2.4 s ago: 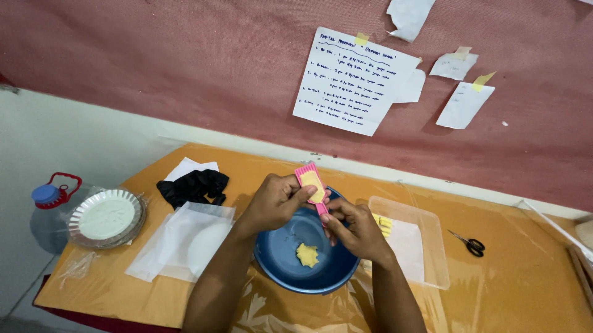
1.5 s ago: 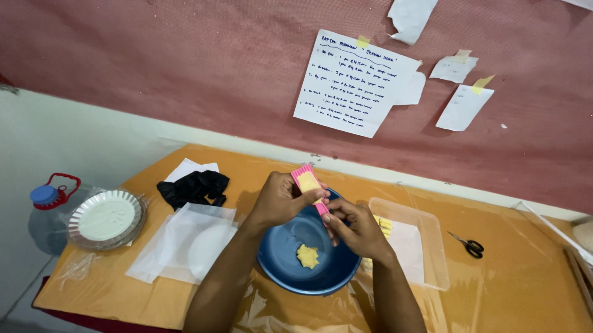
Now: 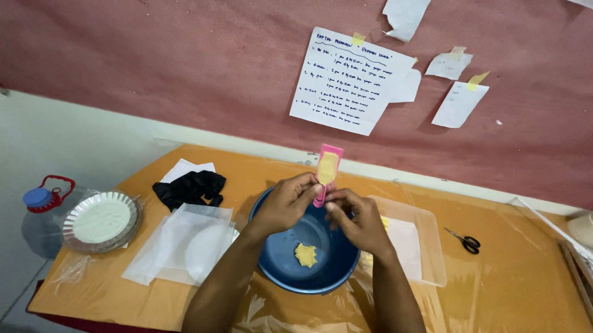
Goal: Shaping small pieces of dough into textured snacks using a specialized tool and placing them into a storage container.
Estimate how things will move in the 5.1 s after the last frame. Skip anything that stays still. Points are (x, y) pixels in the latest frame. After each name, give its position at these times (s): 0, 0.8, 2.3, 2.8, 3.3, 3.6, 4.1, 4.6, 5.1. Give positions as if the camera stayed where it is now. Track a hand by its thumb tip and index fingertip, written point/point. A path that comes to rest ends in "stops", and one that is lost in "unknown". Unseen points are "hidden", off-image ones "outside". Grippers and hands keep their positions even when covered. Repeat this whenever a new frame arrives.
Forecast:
pink ridged shaping paddle: (326, 172) (350, 192) (348, 191) (350, 191) (350, 193) stops
small yellow dough piece: (327, 168) (352, 190) (350, 189) (352, 189) (353, 192) (353, 192) (351, 193) (350, 194) (346, 198)
left hand: (323, 185)/(322, 195) (329, 217)/(339, 212) (329, 222)/(334, 211) (332, 217)/(337, 207) (330, 219)/(335, 210) (328, 218)/(336, 207) (326, 218)/(333, 208) stops
right hand: (327, 205)/(326, 201) (332, 201)/(336, 214) (332, 194)/(332, 183) (334, 197)/(336, 181) (340, 191)/(339, 185) (338, 192)/(340, 179) (343, 191)/(342, 179) (346, 187)/(344, 179) (351, 185)/(344, 181)

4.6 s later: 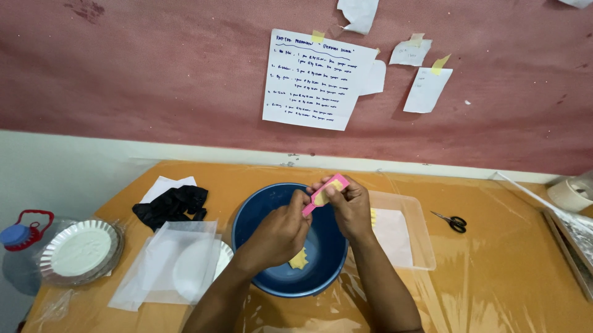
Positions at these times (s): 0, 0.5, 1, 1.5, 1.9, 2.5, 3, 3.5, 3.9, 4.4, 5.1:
pink ridged shaping paddle: (326, 192) (325, 194) (322, 195) (320, 194) (320, 194) (314, 190) (314, 189) (313, 189) (312, 189) (311, 189) (308, 201)
small yellow dough piece: (328, 192) (325, 196) (323, 195) (322, 194) (323, 194) (319, 188) (318, 188) (318, 188) (317, 188) (314, 189) (313, 201)
left hand: (304, 218)/(311, 206) (304, 219)/(311, 208) (301, 217)/(307, 207) (297, 219)/(305, 208) (295, 219)/(305, 208) (291, 214)/(302, 200) (288, 215)/(300, 199) (289, 214)/(300, 198) (288, 214)/(300, 198) (285, 215)/(296, 197) (279, 219)/(288, 200)
right hand: (323, 186)/(321, 178) (329, 182)/(323, 180) (333, 182)/(326, 179) (336, 181)/(324, 177) (339, 181)/(324, 178) (304, 202)/(331, 161) (305, 201)/(329, 162) (302, 200)/(328, 163) (301, 203)/(327, 162) (300, 203)/(325, 164) (292, 214)/(328, 156)

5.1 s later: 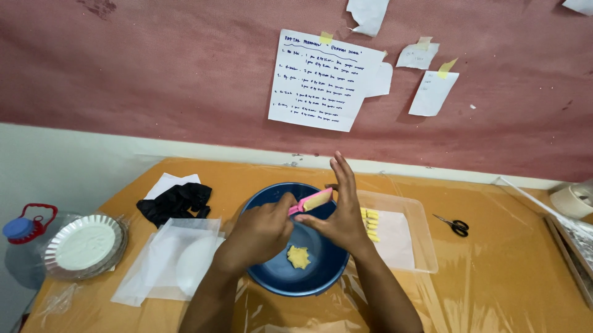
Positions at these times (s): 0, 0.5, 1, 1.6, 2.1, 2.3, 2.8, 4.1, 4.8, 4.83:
pink ridged shaping paddle: (311, 201) (311, 205) (307, 203) (304, 202) (303, 202) (300, 201) (297, 200) (293, 195) (306, 196) (309, 195)
small yellow dough piece: (317, 201) (317, 205) (316, 201) (313, 201) (316, 199) (316, 196) (318, 193) hidden (374, 242) (374, 242)
left hand: (282, 218)/(292, 199) (279, 224)/(292, 202) (273, 220)/(287, 197) (272, 219)/(285, 197) (272, 220)/(283, 199) (270, 219)/(281, 198) (266, 217)/(278, 197) (257, 212)/(272, 199) (275, 213)/(288, 205) (279, 211)/(290, 205)
right hand: (296, 214)/(333, 157) (297, 213)/(329, 156) (303, 209)/(336, 155) (305, 216)/(333, 158) (307, 206)/(335, 156) (315, 202)/(336, 159) (320, 196)/(320, 190) (378, 242)/(378, 242) (377, 239)/(376, 235) (378, 235)/(376, 232)

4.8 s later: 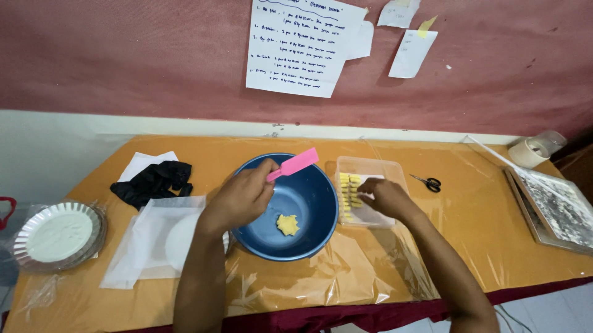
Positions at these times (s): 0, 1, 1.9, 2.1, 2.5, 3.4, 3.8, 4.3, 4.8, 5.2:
pink ridged shaping paddle: (295, 164) (279, 156) (265, 133) (267, 133) (273, 140) (282, 152) (277, 146) (288, 157) stops
yellow dough lump: (287, 225) (289, 223) (288, 163) (288, 163) (285, 171) (274, 183) (280, 196) stops
small yellow dough piece: hidden hidden hidden hidden hidden (328, 145) (313, 153) (293, 158) stops
left hand: (266, 182)/(276, 175) (273, 177)/(269, 174) (295, 166)/(271, 163) (298, 173)/(281, 163) (294, 176)/(272, 173) (280, 189)/(265, 178) (279, 168)/(266, 174) (281, 177)/(277, 177) (281, 177)/(279, 176) (281, 179)/(281, 181)
right hand: (360, 198)/(359, 194) (292, 227)/(281, 219) (299, 171)/(302, 155) (300, 167)/(301, 154) (299, 175)/(298, 165) (333, 148)/(335, 141) (317, 158)/(321, 142) (296, 161)/(296, 159) (291, 164)/(292, 159) (292, 162)/(292, 159)

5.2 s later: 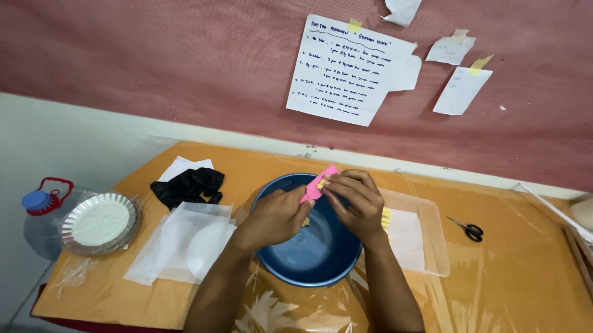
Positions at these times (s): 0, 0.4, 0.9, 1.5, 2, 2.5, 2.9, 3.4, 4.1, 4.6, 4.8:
pink ridged shaping paddle: (319, 184) (324, 185) (333, 190) (337, 196) (338, 198) (337, 198) (336, 197) (336, 197) (340, 194) stops
small yellow dough piece: (322, 184) (328, 185) (339, 190) (343, 195) (341, 198) (341, 198) (340, 197) (340, 197) (344, 193) stops
left hand: (309, 202)/(308, 204) (312, 202)/(310, 209) (321, 202)/(320, 208) (325, 207)/(324, 214) (325, 210)/(321, 220) (324, 207)/(317, 219) (322, 209)/(319, 217) (321, 207)/(321, 211) (314, 207)/(314, 217) (317, 205)/(317, 213) (320, 205)/(319, 211)
right hand: (323, 187)/(323, 184) (331, 181)/(349, 165) (335, 184)/(324, 196) (332, 192)/(333, 204) (338, 189)/(326, 205) (337, 191)/(321, 203) (338, 187)/(320, 200) (331, 190)/(327, 214) (335, 190)/(330, 212) (341, 187)/(331, 209) (331, 191)/(332, 213)

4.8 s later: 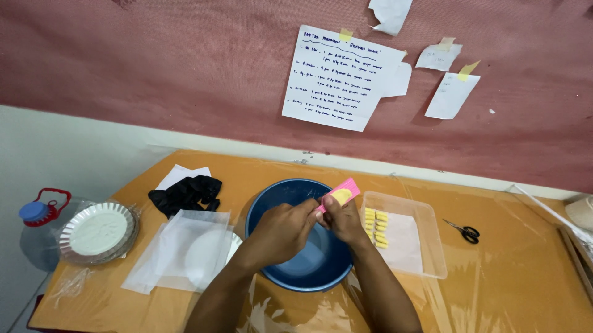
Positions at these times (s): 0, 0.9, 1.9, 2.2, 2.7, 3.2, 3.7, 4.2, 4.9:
right hand: (326, 196)/(328, 218) (327, 198)/(326, 212) (331, 197)/(326, 214) (329, 194)/(328, 215) (331, 194)/(329, 217) (333, 194)/(325, 207) (331, 194)/(333, 212) (338, 190)/(333, 210) (339, 191)/(336, 212)

